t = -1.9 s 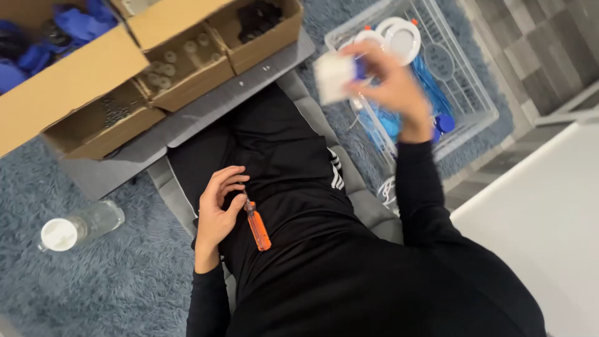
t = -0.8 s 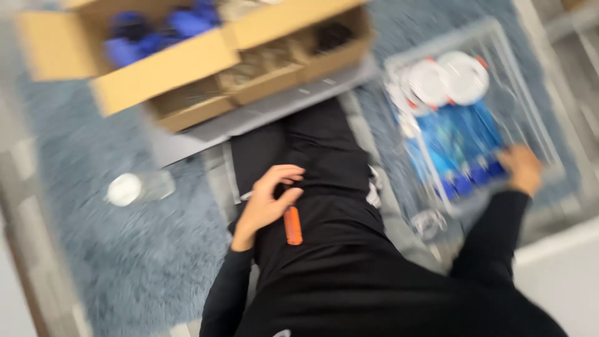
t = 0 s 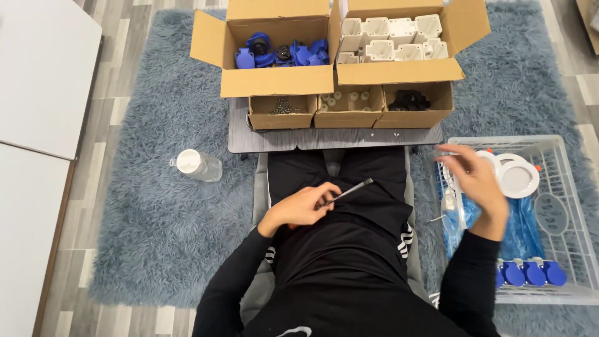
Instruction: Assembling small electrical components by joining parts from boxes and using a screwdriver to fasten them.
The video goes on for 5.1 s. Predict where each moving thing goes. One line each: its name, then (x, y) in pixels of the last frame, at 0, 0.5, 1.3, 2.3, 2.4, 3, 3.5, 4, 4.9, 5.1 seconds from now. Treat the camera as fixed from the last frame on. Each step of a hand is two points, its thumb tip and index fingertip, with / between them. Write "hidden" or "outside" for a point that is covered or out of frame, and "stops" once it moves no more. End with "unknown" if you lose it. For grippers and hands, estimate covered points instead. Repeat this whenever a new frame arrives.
blue socket cover with black core: (244, 59) (244, 59) hidden (289, 70) (299, 94) (326, 142) (327, 140) (325, 139) stops
thin black gasket: hidden hidden hidden hidden hidden hidden hidden hidden (354, 120) (334, 119)
left hand: (328, 209)/(338, 195) (356, 198)/(359, 191) (251, 56)/(252, 39) (291, 80)/(286, 72) (298, 112)/(295, 100) (324, 157)/(320, 152) (330, 156)/(325, 150) (331, 153)/(328, 146) (342, 139)/(346, 130) (329, 134)/(334, 136)
right hand: (444, 161)/(440, 147) (341, 193)/(342, 185) (351, 199)/(347, 195) (330, 200)/(326, 191) (334, 198)/(330, 188) (399, 100)/(401, 108) (384, 86)/(401, 94) (399, 107)/(406, 99) (361, 123)/(364, 101) (349, 127)/(350, 108)

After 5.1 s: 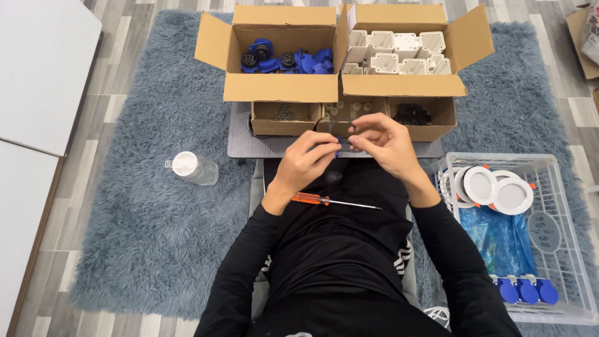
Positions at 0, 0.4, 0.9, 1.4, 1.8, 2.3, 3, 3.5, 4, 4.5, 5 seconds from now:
blue socket cover with black core: (339, 145) (339, 145) (327, 143) (326, 147) (325, 148) (327, 147) (330, 145) (332, 143) (333, 146) (337, 144) (339, 143)
thin black gasket: (339, 130) (337, 134) (330, 142) (329, 146) (329, 146) (331, 145) (333, 147) (334, 146) (336, 151) (340, 154) (341, 155)
left hand: (334, 144)/(339, 147) (324, 135)/(330, 133) (320, 143)/(323, 144) (320, 148)/(322, 147) (321, 149)/(323, 150) (326, 152)/(324, 149) (326, 151)/(326, 152) (339, 161)/(324, 142) (337, 165)/(324, 137) (341, 162)/(328, 134) (341, 163)/(330, 136)
right hand: (353, 139)/(354, 120) (346, 142)/(345, 129) (342, 143)/(340, 142) (339, 147)/(336, 145) (338, 147)/(335, 146) (338, 148)/(336, 147) (342, 149)/(339, 148) (344, 152)/(341, 150) (349, 144)/(346, 140) (349, 141)/(350, 143) (350, 141)/(351, 145)

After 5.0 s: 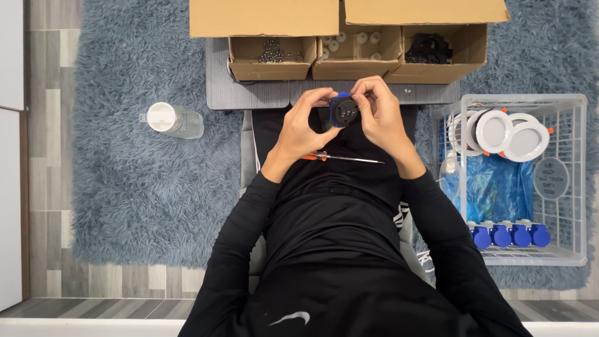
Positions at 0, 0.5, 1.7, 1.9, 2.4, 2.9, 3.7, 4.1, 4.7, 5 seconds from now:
blue socket cover with black core: (343, 110) (344, 110) (319, 105) (313, 107) (306, 99) (313, 113) (345, 122) (349, 120) (316, 119) (307, 110)
thin black gasket: (343, 110) (345, 111) (318, 106) (314, 107) hidden hidden hidden hidden hidden hidden
white socket housing: hidden hidden outside outside (428, 27) (392, 89) (357, 112) (359, 109) (321, 96) (311, 88)
left hand: (342, 120)/(329, 88) (344, 121)/(330, 87) (324, 132)/(310, 78) (320, 133)/(307, 86) (315, 123)/(302, 70) (328, 143)/(314, 86) (349, 146)/(350, 101) (354, 149)/(351, 102) (326, 114)/(320, 73) (322, 111)/(305, 67)
right hand: (354, 92)/(356, 97) (357, 92)/(358, 98) outside outside (463, 25)/(451, 22) (394, 107)/(408, 91) (334, 142)/(365, 93) (335, 140)/(372, 88) (327, 154)/(335, 84) (349, 56)/(353, 54)

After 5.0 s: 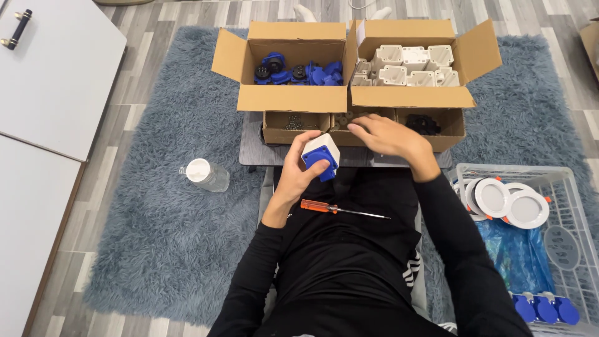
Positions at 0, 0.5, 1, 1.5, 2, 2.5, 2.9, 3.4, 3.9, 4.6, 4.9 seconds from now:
orange-handled screwdriver: (336, 209) (336, 209) (336, 209) (336, 209) (336, 209) (336, 209) (336, 209) (336, 209) (333, 208) (320, 209) (324, 217)
blue socket cover with black core: (319, 163) (316, 165) (315, 168) (308, 162) (310, 164) (315, 168) (327, 176) (343, 190) (321, 154) (332, 152) (330, 151)
white socket housing: (323, 149) (320, 150) (320, 153) (321, 152) (324, 156) (325, 156) (328, 159) (343, 175) (324, 165) stops
small white cable plug: hidden hidden hidden (355, 147) (341, 162) (340, 164) (345, 163) (342, 158) (339, 154) hidden hidden
left hand: (331, 163)/(319, 132) (334, 172)/(320, 137) (331, 171)/(319, 140) (312, 153)/(309, 140) (321, 161)/(315, 141) (333, 170)/(323, 145) (350, 184)/(329, 147) (357, 194)/(349, 161) (341, 173)/(322, 140) (345, 167)/(330, 143) (341, 167)/(326, 141)
right hand: (351, 126)/(355, 126) (338, 123)/(348, 131) (353, 127)/(355, 128) (357, 153)/(351, 138) (343, 168)/(342, 157) (344, 168)/(342, 160) (345, 162)/(343, 159) (355, 153)/(348, 181) (348, 218)/(350, 214) (316, 218)/(318, 205) (323, 224)/(326, 212)

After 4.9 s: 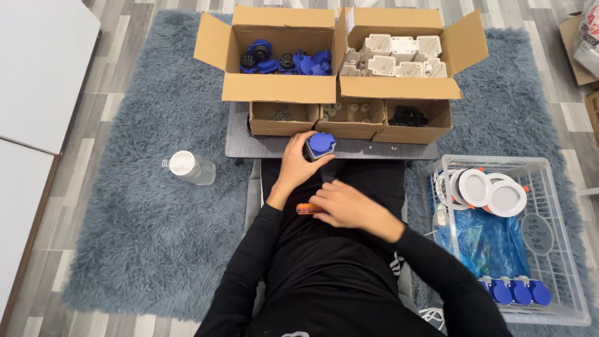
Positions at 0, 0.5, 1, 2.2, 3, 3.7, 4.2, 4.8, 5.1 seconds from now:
orange-handled screwdriver: (315, 210) (335, 111) (324, 100) (338, 99) (356, 95) (366, 98) (367, 103) (384, 102) (373, 105)
small metal screw: hidden hidden hidden hidden (291, 107) (287, 111) (288, 115) (328, 134) (339, 139)
left hand: (333, 159)/(317, 133) (335, 163)/(325, 131) (332, 155)/(321, 127) (293, 120)/(287, 103) (286, 109)/(289, 105) (286, 113)/(283, 109) (286, 118)/(282, 115) (320, 152)/(313, 126) (333, 168)/(326, 139)
right hand: (314, 217)/(318, 205) (344, 111)/(367, 87) (338, 102)/(357, 86) (353, 95)/(369, 82) (379, 89)/(399, 79) (401, 94)/(422, 83) (399, 102)/(428, 87) (408, 92)/(445, 56) (391, 96)/(411, 57)

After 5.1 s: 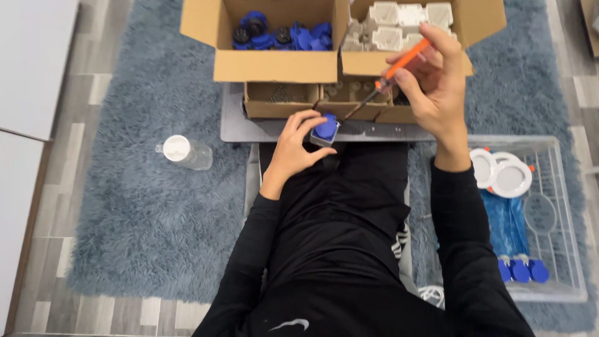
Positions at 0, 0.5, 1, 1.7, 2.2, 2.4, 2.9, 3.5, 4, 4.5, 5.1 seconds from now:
orange-handled screwdriver: (380, 88) (368, 84) (352, 86) (349, 86) (352, 82) (350, 87) (352, 86) (349, 87) stops
right hand: (397, 74)/(423, 29) (378, 70)/(394, 26) (365, 79)/(361, 27) (361, 87)/(347, 31) (336, 75)/(350, 29) (362, 89)/(343, 37) (338, 78)/(350, 33) (344, 84)/(348, 38) (362, 95)/(343, 44) (333, 77)/(348, 33) (338, 77)/(343, 36)

